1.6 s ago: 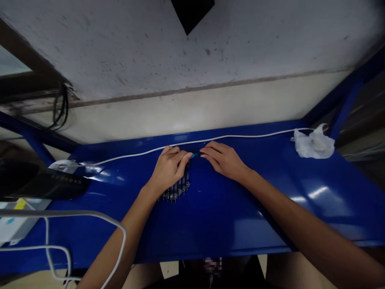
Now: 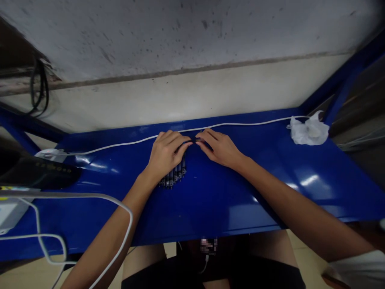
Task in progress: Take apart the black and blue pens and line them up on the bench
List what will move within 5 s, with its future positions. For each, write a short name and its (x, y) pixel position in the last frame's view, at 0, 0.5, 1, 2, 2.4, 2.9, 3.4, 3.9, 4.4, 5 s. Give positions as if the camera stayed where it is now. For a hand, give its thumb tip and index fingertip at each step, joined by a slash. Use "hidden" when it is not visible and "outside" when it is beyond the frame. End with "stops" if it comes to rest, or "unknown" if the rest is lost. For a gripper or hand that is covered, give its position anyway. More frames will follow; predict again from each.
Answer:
left hand: (191, 144)/(192, 141) (187, 141)/(189, 138) (190, 143)/(192, 141) (197, 148)/(197, 144) (196, 147)/(196, 143) (194, 145)/(194, 142) stops

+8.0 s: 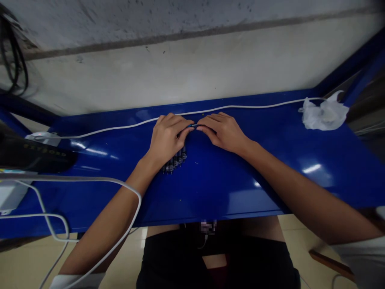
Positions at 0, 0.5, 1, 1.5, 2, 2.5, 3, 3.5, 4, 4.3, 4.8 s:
blue retractable pen: (195, 126) (199, 126) (216, 110) (230, 121) (229, 122) (228, 120) (217, 104) (196, 135) (190, 142) stops
blue retractable pen: hidden hidden hidden hidden hidden (150, 166) (150, 166) (150, 166) (150, 166) (150, 165) (150, 156)
bunch of black pens: (174, 161) (174, 161) (174, 161) (174, 161) (174, 161) (174, 161) (174, 161) (174, 161) (174, 161) (170, 153) (171, 154)
left hand: (193, 128)/(196, 125) (194, 128)/(197, 126) (198, 130)/(197, 125) (197, 128)/(197, 128) (197, 128)/(197, 129) (197, 128)/(196, 130) (191, 124)/(192, 124) (180, 120)/(181, 117) (179, 116)/(181, 116) (179, 141)/(176, 125) (171, 175)/(160, 145)
right hand: (198, 129)/(197, 129) (198, 126)/(199, 132) (221, 93)/(218, 111) (238, 85)/(239, 111) (237, 88)/(238, 112) (232, 89)/(235, 113) (233, 86)/(219, 104) (189, 158)/(189, 136) (191, 169)/(185, 142) (191, 166)/(183, 139) (187, 166)/(178, 139)

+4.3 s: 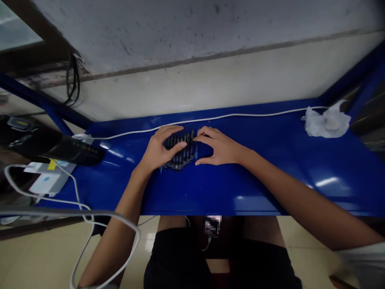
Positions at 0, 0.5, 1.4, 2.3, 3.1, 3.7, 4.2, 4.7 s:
blue retractable pen: (162, 163) (162, 156) (165, 154) (165, 155) (165, 152) stops
left hand: (187, 144)/(185, 130) (179, 173)/(171, 147) (174, 170)/(168, 150) (171, 172)/(170, 153) (171, 168)/(169, 153) (178, 172)/(171, 152) (184, 169)/(177, 149) (182, 167)/(177, 150)
right hand: (197, 166)/(190, 143) (193, 166)/(186, 142) (190, 173)/(183, 146) (183, 175)/(185, 145) (182, 173)/(185, 151) (188, 168)/(188, 151) (188, 168)/(188, 150) (187, 167)/(182, 151)

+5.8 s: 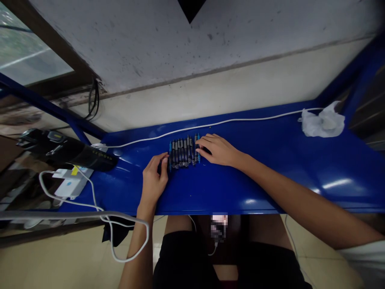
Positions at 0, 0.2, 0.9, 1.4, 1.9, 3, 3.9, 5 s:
blue retractable pen: (170, 156) (170, 156) (170, 156) (170, 156) (171, 155) (167, 157) (215, 125) (202, 127)
left hand: (167, 160)/(170, 154) (169, 160)/(171, 155) (164, 159)/(162, 155) (167, 160)/(165, 157) (169, 160)/(168, 159) (162, 165)/(168, 159) (222, 139)/(223, 130) (197, 121)/(204, 121)
right hand: (197, 150)/(197, 148) (197, 149)/(196, 147) (214, 124)/(211, 131) (210, 127)/(210, 135) (208, 129)/(208, 137) (197, 149)/(199, 143) (215, 118)/(218, 122) (202, 120)/(207, 136)

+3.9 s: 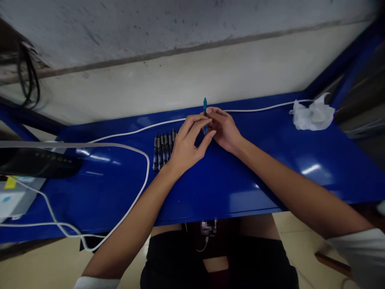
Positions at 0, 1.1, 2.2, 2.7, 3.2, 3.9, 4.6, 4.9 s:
blue retractable pen: (205, 117) (190, 120) (187, 125) (185, 124) stops
left hand: (214, 134)/(215, 123) (183, 111)/(192, 112) (179, 110)/(183, 114) (179, 109)/(179, 113) (182, 111)/(183, 109) (180, 111)/(182, 113) (180, 111)/(180, 120) (180, 111)/(179, 118)
right hand: (206, 109)/(209, 113) (189, 111)/(195, 130) (184, 115)/(195, 132) (184, 118)/(192, 133) (184, 116)/(192, 133) (187, 113)/(193, 131) (184, 120)/(184, 133) (183, 124)/(187, 131)

